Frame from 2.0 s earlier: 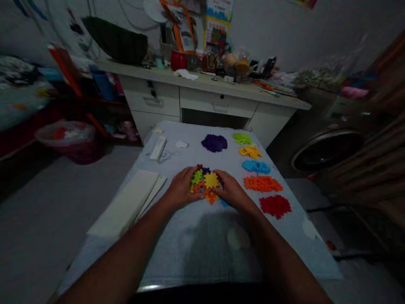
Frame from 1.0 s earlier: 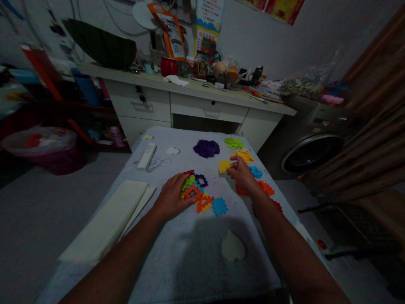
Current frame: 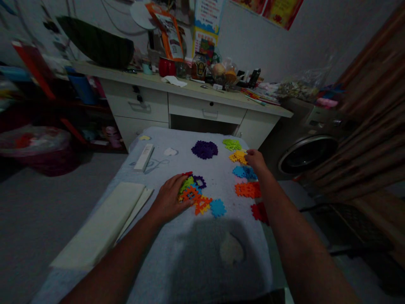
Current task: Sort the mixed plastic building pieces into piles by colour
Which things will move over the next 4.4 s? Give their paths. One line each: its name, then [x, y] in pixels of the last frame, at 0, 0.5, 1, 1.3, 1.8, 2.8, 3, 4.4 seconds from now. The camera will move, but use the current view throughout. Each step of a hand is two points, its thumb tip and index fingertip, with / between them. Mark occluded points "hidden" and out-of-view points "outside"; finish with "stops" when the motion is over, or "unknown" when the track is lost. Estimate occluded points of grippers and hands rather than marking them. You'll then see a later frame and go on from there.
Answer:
solid blue square piece: [218, 208] [217, 206] [221, 203] [244, 167] hidden hidden hidden hidden
orange window square piece: [190, 196] [190, 196] [190, 196] [190, 196] [190, 196] [192, 197] [193, 196] [249, 187]
left hand: [191, 200]/[190, 177] [192, 204]/[188, 177] [190, 203]/[189, 177] [191, 202]/[189, 178] [190, 199]/[188, 178] [184, 189]/[186, 179] [186, 191]/[186, 180] [190, 204]/[188, 179]
right hand: [244, 157]/[244, 152] [223, 218]/[216, 200] [227, 200]/[227, 197] [248, 167]/[251, 167] unknown

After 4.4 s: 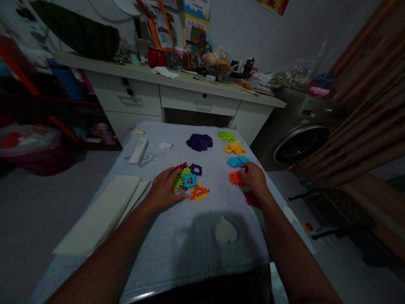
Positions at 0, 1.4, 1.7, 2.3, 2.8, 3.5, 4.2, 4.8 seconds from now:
orange triangle piece: [198, 192] [240, 169] [247, 174] hidden hidden hidden hidden hidden
yellow square frame piece: [202, 195] [202, 195] [202, 195] [202, 195] [200, 192] [210, 177] [237, 146] hidden
left hand: [186, 194]/[183, 170] [183, 191]/[179, 175] [181, 189]/[178, 174] [179, 188]/[178, 173] [181, 189]/[179, 173] [181, 183]/[178, 172] [184, 187]/[178, 172] [180, 188]/[178, 172]
right hand: [241, 170]/[240, 168] [243, 166]/[238, 169] [249, 169]/[246, 171] [240, 168]/[238, 167] [200, 202]/[199, 185] [210, 184]/[210, 170] [239, 146]/[241, 145] [225, 148]/[224, 146]

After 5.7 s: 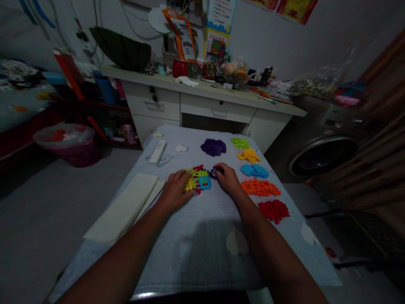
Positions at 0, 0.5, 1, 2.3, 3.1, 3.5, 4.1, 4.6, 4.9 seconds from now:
purple square frame piece: [215, 173] [215, 168] [222, 151] hidden hidden hidden hidden hidden hidden
small purple piece: hidden [207, 170] [207, 170] [207, 170] [221, 153] [222, 147] [219, 146] hidden hidden
left hand: [193, 190]/[192, 175] [194, 191]/[191, 173] [193, 190]/[192, 174] [194, 191]/[193, 173] [194, 190]/[192, 176] [194, 191]/[194, 176] [189, 193]/[194, 176] [185, 193]/[192, 175] [187, 189]/[194, 174]
right hand: [216, 172]/[213, 168] [220, 170]/[218, 165] [226, 154]/[224, 149] [213, 174]/[209, 171] [223, 154]/[223, 152] [225, 148]/[224, 146] [223, 148]/[219, 143] [213, 166]/[210, 163] [210, 178]/[207, 171]

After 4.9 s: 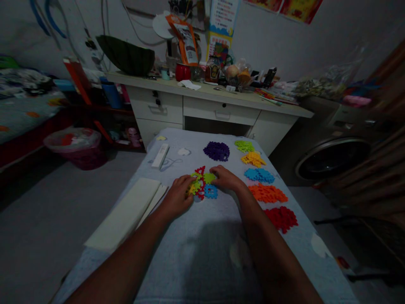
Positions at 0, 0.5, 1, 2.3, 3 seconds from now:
green square piece: [210, 178] [215, 176] [230, 159] [244, 144] hidden
small green piece: [196, 177] [196, 177] [196, 177] [196, 177] [203, 171]
left hand: [189, 195]/[196, 179] [198, 194]/[200, 178] [197, 192]/[194, 177] [195, 191]/[199, 185] [196, 194]/[201, 187]
right hand: [213, 183]/[209, 175] [221, 176]/[219, 174] [234, 159]/[235, 156] [242, 140]/[244, 139] [208, 173]/[205, 171]

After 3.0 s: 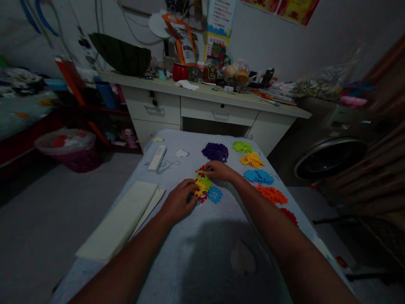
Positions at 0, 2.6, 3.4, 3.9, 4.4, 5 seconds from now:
small green piece: [202, 173] [246, 147] hidden hidden hidden hidden
green square piece: [205, 184] [205, 184] [205, 185] [210, 181] [219, 175] [246, 141]
right hand: [207, 175]/[204, 173] [252, 151]/[248, 144] [206, 191]/[204, 181] [215, 184]/[210, 179] [223, 174]/[221, 171] [248, 142]/[251, 140]

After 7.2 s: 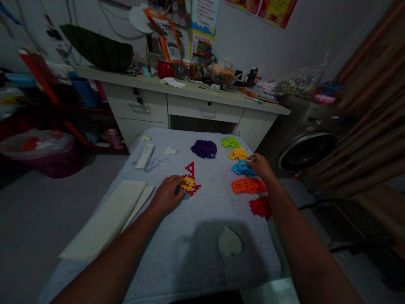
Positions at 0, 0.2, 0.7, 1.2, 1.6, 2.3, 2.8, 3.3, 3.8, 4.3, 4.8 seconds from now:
yellow window square piece: [188, 183] [188, 183] [188, 183] [187, 184] [189, 183] [238, 179] [248, 171] [244, 153] hidden hidden hidden
left hand: [184, 190]/[187, 184] [183, 190]/[186, 184] [183, 190]/[186, 184] [183, 189]/[187, 184] [181, 184]/[185, 181] [180, 188]/[184, 184] [180, 189]/[183, 184] [186, 173]/[185, 166] [184, 173]/[186, 168] [179, 171]/[183, 165] [179, 170]/[182, 164]
right hand: [247, 163]/[248, 161] [243, 165]/[243, 164] [225, 173]/[223, 172] [187, 195]/[187, 181] [194, 191]/[191, 184] [243, 175]/[242, 175] [255, 171]/[254, 169] [248, 149]/[249, 148] unknown

